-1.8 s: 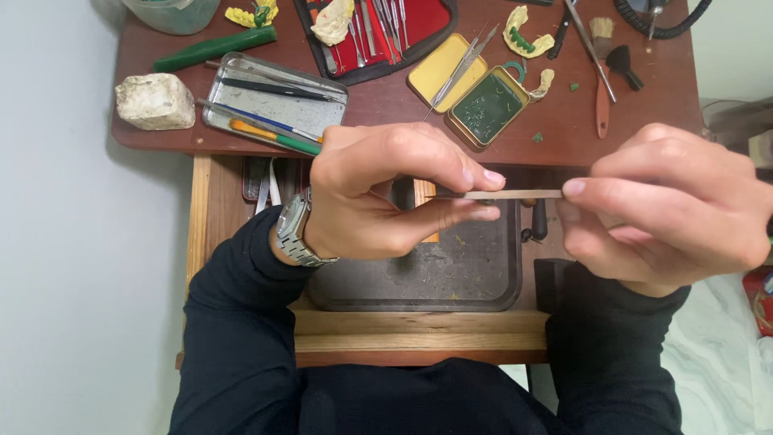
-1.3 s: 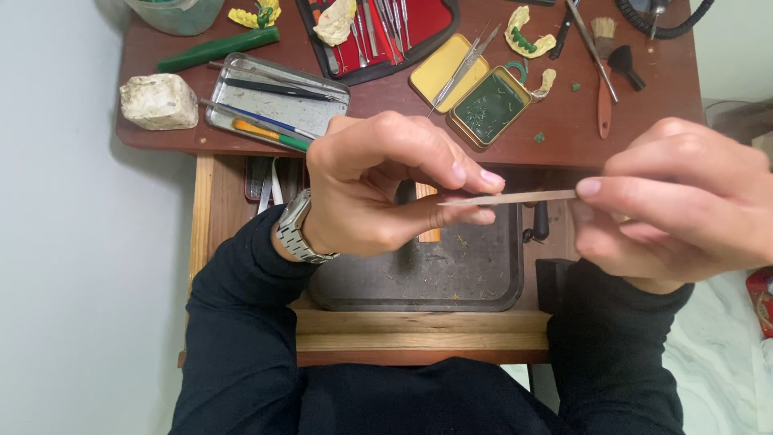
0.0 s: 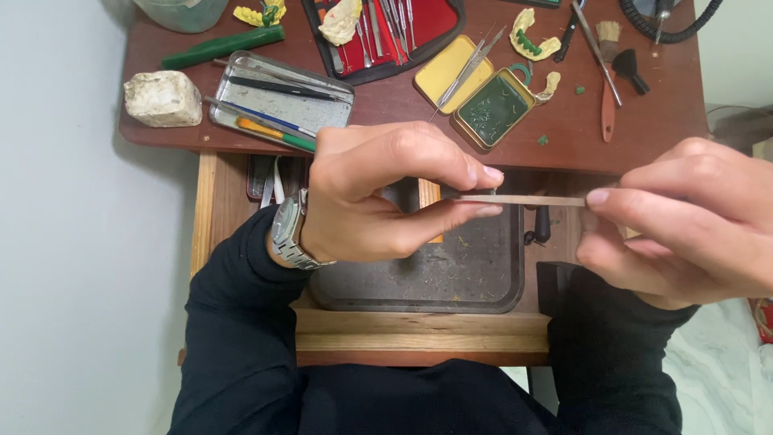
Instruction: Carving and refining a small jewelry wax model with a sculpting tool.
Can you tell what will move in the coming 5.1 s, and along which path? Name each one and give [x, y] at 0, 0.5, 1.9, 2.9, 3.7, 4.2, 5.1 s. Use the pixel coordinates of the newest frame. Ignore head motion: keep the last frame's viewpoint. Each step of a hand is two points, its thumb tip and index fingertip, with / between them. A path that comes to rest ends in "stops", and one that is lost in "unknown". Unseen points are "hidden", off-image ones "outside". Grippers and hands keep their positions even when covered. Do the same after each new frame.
slim tapered metal file: [529, 199] [559, 198] [576, 196] [509, 204] [511, 202] [559, 206] [540, 206]
left hand: [489, 208]/[475, 179] [490, 213]/[473, 173] [487, 217]/[466, 160] [493, 218]/[468, 162] [491, 230]/[467, 169] [484, 229]/[468, 172] [490, 217]/[473, 170]
right hand: [577, 209]/[597, 195] [612, 204]/[641, 193] [626, 216]/[658, 194] [562, 208]/[580, 191] [553, 217]/[578, 193] [604, 208]/[627, 201] [583, 223]/[606, 202]

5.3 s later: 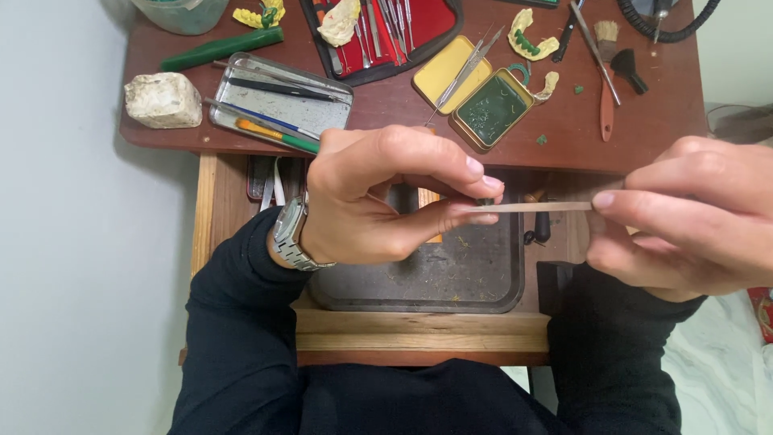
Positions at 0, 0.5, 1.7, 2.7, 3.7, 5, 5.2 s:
slim tapered metal file: [536, 207] [528, 201] [521, 198] [529, 200] [525, 203] [573, 189] [569, 193]
small green wax model: [486, 202] [482, 203] [484, 204] [485, 197] hidden [477, 186] [476, 190]
left hand: [481, 212]/[470, 171] [486, 212]/[467, 159] [486, 222]/[462, 154] [486, 220]/[465, 152] [491, 218]/[475, 140] [479, 208]/[458, 195] [483, 212]/[464, 198]
right hand: [578, 234]/[602, 208] [580, 215]/[602, 198] [568, 210]/[589, 196] [582, 223]/[598, 199] [570, 234]/[594, 199] [616, 195]/[645, 187] [611, 197]/[643, 193]

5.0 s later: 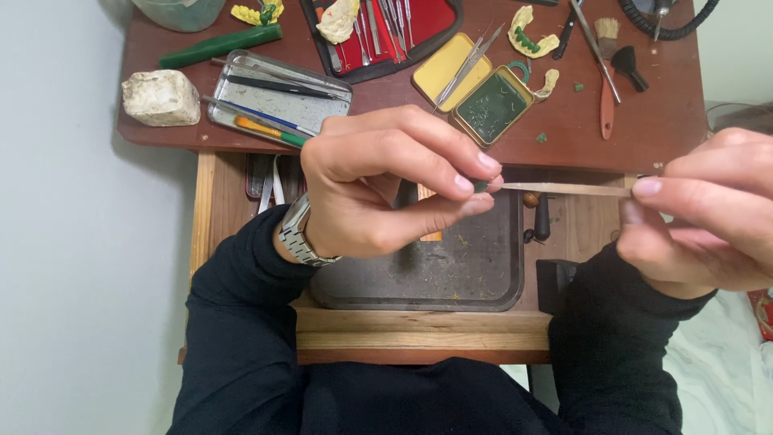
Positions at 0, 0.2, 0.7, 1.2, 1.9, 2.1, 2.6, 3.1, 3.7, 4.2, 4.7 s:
slim tapered metal file: [575, 188] [571, 193] [554, 207] [540, 203] [530, 201] [512, 197] [510, 200] [509, 199] [569, 192] [540, 206] [546, 198]
small green wax model: [479, 186] [478, 189] [477, 201] [484, 204] [487, 197] [490, 199] [487, 201] [488, 198] [482, 180] [492, 201] [494, 193]
left hand: [482, 208]/[460, 195] [486, 212]/[466, 198] [482, 224]/[453, 210] [492, 226]/[453, 209] [486, 223]/[431, 190] [487, 223]/[437, 191] [492, 227]/[441, 198] [490, 225]/[445, 191] [490, 203]/[468, 189] [491, 223]/[465, 170] [490, 218]/[475, 178]
right hand: [619, 194]/[648, 187] [613, 196]/[646, 193] [598, 207]/[630, 204] [584, 218]/[609, 202] [580, 210]/[599, 196] [554, 222]/[583, 189] [552, 236]/[581, 193] [554, 210]/[582, 189] [614, 198]/[644, 188] [580, 218]/[605, 202] [589, 210]/[620, 190]

